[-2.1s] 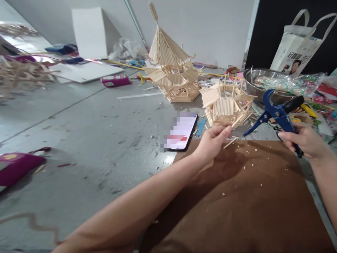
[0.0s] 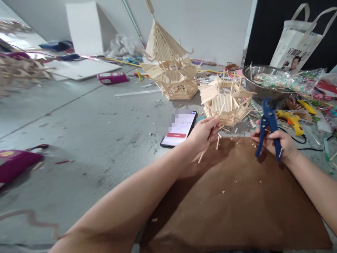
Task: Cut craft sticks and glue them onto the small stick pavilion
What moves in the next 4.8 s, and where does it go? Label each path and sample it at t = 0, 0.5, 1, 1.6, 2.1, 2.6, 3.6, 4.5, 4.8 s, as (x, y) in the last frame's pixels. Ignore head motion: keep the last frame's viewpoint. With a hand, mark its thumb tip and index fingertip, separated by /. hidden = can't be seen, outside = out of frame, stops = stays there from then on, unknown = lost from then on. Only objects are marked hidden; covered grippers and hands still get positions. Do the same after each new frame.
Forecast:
blue ratchet cutter: (269, 124) (250, 132) (247, 136) (246, 139) (245, 140) (246, 139) (253, 144) (251, 150) (251, 150)
long wooden craft stick: (211, 137) (221, 135) (227, 133) (231, 136) (231, 138) (229, 141) hidden (216, 147) (216, 147)
left hand: (222, 116)/(218, 127) (232, 124)/(226, 137) (237, 129)/(230, 143) (238, 134)/(232, 147) (237, 135)/(233, 145) (234, 138)/(232, 145) unknown
right hand: (270, 137)/(258, 128) (262, 148)/(251, 130) (259, 153)/(248, 132) (256, 155)/(246, 138) (254, 155)/(247, 141) (252, 152)/(249, 149) (255, 156)/(255, 157) (246, 122)/(248, 123) (246, 125)/(246, 125)

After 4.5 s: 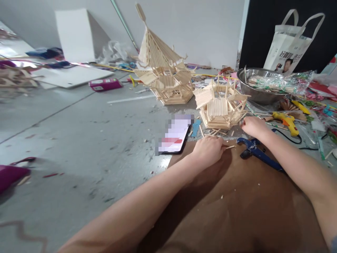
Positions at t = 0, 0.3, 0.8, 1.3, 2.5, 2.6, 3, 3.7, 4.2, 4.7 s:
left hand: (224, 147)/(220, 148) (224, 141)/(222, 142) (224, 139)/(222, 141) (228, 141)/(231, 138) (205, 113)/(208, 120) stops
right hand: (242, 124)/(245, 125) (243, 127)/(243, 127) (244, 127)/(243, 127) (234, 141)/(234, 140) (238, 140)/(238, 140) stops

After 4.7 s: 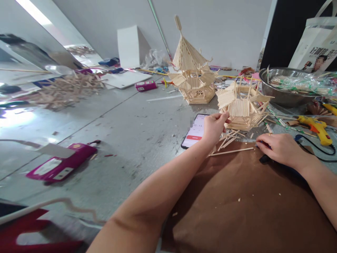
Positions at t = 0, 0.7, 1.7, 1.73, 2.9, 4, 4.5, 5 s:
blue ratchet cutter: (269, 157) (269, 157) (277, 144) (278, 142) (293, 136) (272, 137) (263, 145) (265, 140)
short wooden stick piece: (226, 112) (227, 112) (249, 126) (250, 126) (276, 157) (256, 142) (252, 142) (253, 139)
left hand: (228, 112)/(229, 121) (227, 112)/(228, 121) (250, 130)/(247, 137) (249, 130)/(247, 137) (271, 159)/(269, 164) (259, 147)/(259, 150) (256, 149)/(257, 154) (254, 147)/(255, 151)
right hand: (259, 143)/(258, 144) (259, 143)/(258, 143) (285, 153)/(286, 152) (286, 151)/(286, 149) (278, 145)/(273, 136) (271, 151)/(272, 132) (270, 158)/(266, 139) (276, 151)/(273, 129)

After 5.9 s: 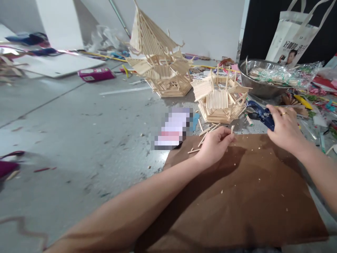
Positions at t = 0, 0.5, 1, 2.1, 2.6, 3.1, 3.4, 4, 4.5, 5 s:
blue ratchet cutter: (262, 115) (266, 116) (269, 115) (270, 117) (255, 124) (247, 132) stops
short wooden stick piece: (232, 131) (264, 196) hidden (255, 160) (239, 123) (237, 132) (236, 134) (237, 135) (236, 134) (234, 135)
left hand: (234, 135)/(233, 139) (261, 197)/(260, 200) (303, 248)/(302, 237) (252, 159)/(253, 159) (243, 129)/(242, 132) (240, 138)/(243, 139) (238, 138)/(242, 142) (239, 138)/(242, 142) (238, 138)/(242, 142) (235, 139)/(239, 145)
right hand: (270, 125)/(268, 104) (268, 128)/(267, 107) (270, 126)/(268, 105) (270, 127)/(268, 106) (261, 136)/(256, 117) (255, 144)/(250, 126) (255, 144)/(250, 128) (255, 144)/(253, 134) (255, 143)/(253, 133) (254, 143)/(252, 129)

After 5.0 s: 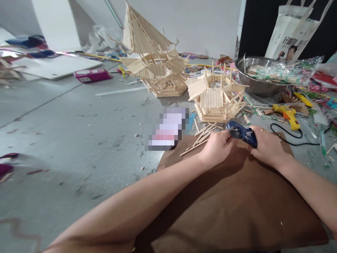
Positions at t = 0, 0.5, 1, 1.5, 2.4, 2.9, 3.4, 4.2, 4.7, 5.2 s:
blue ratchet cutter: (243, 134) (244, 133) (244, 132) (244, 134) (255, 127) (245, 132) (244, 134) (243, 134) (254, 124) (248, 130)
short wooden stick piece: (230, 136) (231, 135) (231, 134) (231, 136) (234, 130) (231, 132) (230, 133) (233, 136) (238, 133) (214, 110)
left hand: (230, 140)/(235, 146) (237, 137)/(237, 147) (238, 137)/(237, 147) (238, 139)/(236, 149) (237, 133)/(236, 143) (238, 139)/(239, 144) (238, 140)/(239, 148) (240, 140)/(241, 148) (242, 138)/(240, 145) (216, 107)/(211, 119)
right hand: (251, 143)/(249, 129) (252, 143)/(252, 135) (254, 141)/(251, 129) (253, 143)/(250, 130) (262, 134)/(261, 116) (252, 143)/(248, 126) (252, 143)/(249, 129) (254, 143)/(253, 136) (257, 134)/(258, 125) (255, 137)/(254, 125)

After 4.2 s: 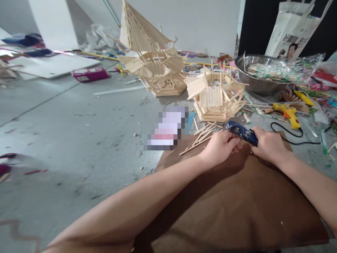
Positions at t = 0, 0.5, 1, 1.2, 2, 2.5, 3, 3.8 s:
blue ratchet cutter: (243, 133) (254, 123) (248, 130) (247, 132) (247, 132) (247, 133) (247, 132) (245, 135)
short wooden stick piece: (233, 136) (238, 132) (214, 109) (201, 98) (197, 101) stops
left hand: (240, 139)/(241, 147) (242, 137)/(240, 145) (216, 106)/(211, 118) (203, 101)/(201, 113) stops
right hand: (254, 142)/(253, 135) (257, 133)/(258, 124) (255, 136)/(254, 124) (255, 137)/(253, 125) (255, 137)/(253, 125) (254, 137)/(253, 126) (254, 137)/(253, 126) (244, 142)/(252, 127)

